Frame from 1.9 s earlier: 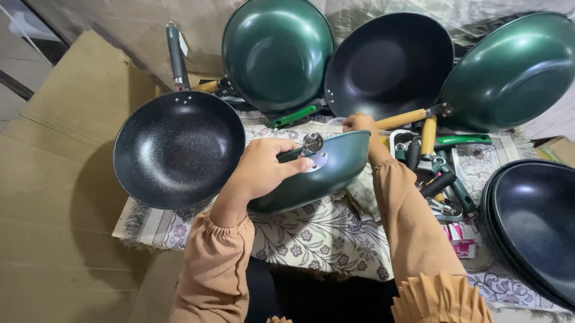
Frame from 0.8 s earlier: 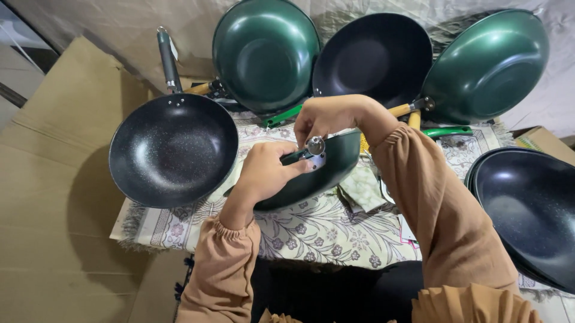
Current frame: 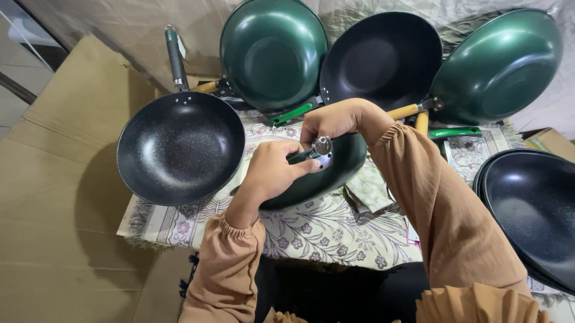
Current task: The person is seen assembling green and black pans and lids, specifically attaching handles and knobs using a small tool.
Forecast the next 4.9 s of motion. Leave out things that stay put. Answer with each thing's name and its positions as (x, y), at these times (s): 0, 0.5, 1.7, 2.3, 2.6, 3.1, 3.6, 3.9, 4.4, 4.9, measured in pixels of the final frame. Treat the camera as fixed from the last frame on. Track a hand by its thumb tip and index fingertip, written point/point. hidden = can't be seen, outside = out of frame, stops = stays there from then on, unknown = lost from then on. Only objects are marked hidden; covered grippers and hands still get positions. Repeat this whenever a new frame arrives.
green wok: (314, 180) (315, 180) (316, 179) (316, 182) (312, 185) (308, 169) stops
dark pan handle with metal bracket: (317, 150) (318, 150) (316, 148) (317, 148) (310, 155) (300, 139) stops
left hand: (316, 163)/(306, 163) (318, 164)/(305, 164) (315, 162)/(303, 164) (314, 162)/(304, 170) (311, 173)/(299, 174) (305, 156)/(282, 160) (309, 157)/(291, 163) stops
right hand: (312, 158)/(311, 159) (309, 161)/(311, 162) (313, 139)/(300, 142) (323, 160)/(302, 139) (318, 163)/(297, 141) (332, 92)/(338, 79) (345, 130)/(347, 130) (341, 131)/(342, 134) (341, 127)/(342, 131) (341, 125)/(343, 129)

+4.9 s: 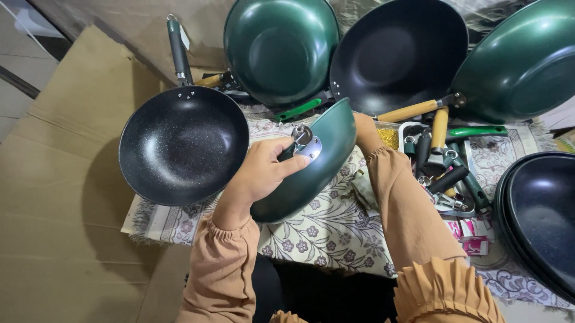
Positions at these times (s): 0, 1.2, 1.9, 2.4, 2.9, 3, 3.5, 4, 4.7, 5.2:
dark pan handle with metal bracket: (300, 139) (309, 133) (311, 134) stops
left hand: (308, 157)/(294, 167) (313, 148)/(315, 148) (322, 154)/(321, 154) (315, 152)/(316, 154) (318, 154)/(311, 159) (318, 153)/(311, 159) (320, 153)/(312, 160) (319, 154)/(312, 160) (322, 154)/(316, 158) (324, 155)/(318, 159)
right hand: (349, 120)/(351, 123) (324, 149)/(322, 146) (325, 146)/(323, 151) (323, 149)/(323, 150) (325, 149)/(322, 153) (324, 148)/(323, 150) (324, 150)/(324, 146) (322, 151)/(322, 154) stops

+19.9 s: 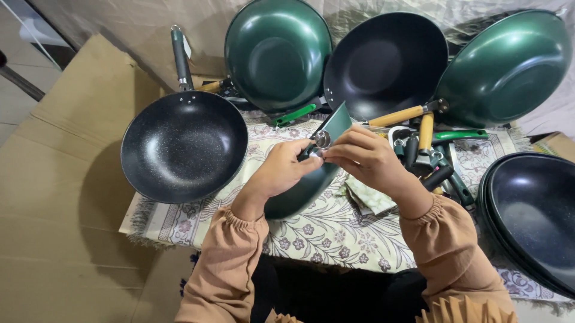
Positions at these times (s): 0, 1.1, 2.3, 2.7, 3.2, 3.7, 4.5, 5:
dark pan handle with metal bracket: (320, 143) (316, 135) (316, 134) (314, 131) (316, 135) stops
left hand: (323, 162)/(319, 161) (315, 142)/(300, 165) (315, 141)/(301, 166) (312, 133)/(296, 165) (315, 135)/(294, 166) (314, 136)/(294, 168) (323, 145)/(302, 165) (319, 143)/(299, 167)
right hand: (327, 153)/(327, 156) (325, 151)/(326, 147) (325, 149)/(324, 146) (313, 153)/(327, 128) (315, 156)/(326, 134) (315, 159)/(326, 139) (324, 150)/(322, 147) (323, 147)/(326, 147)

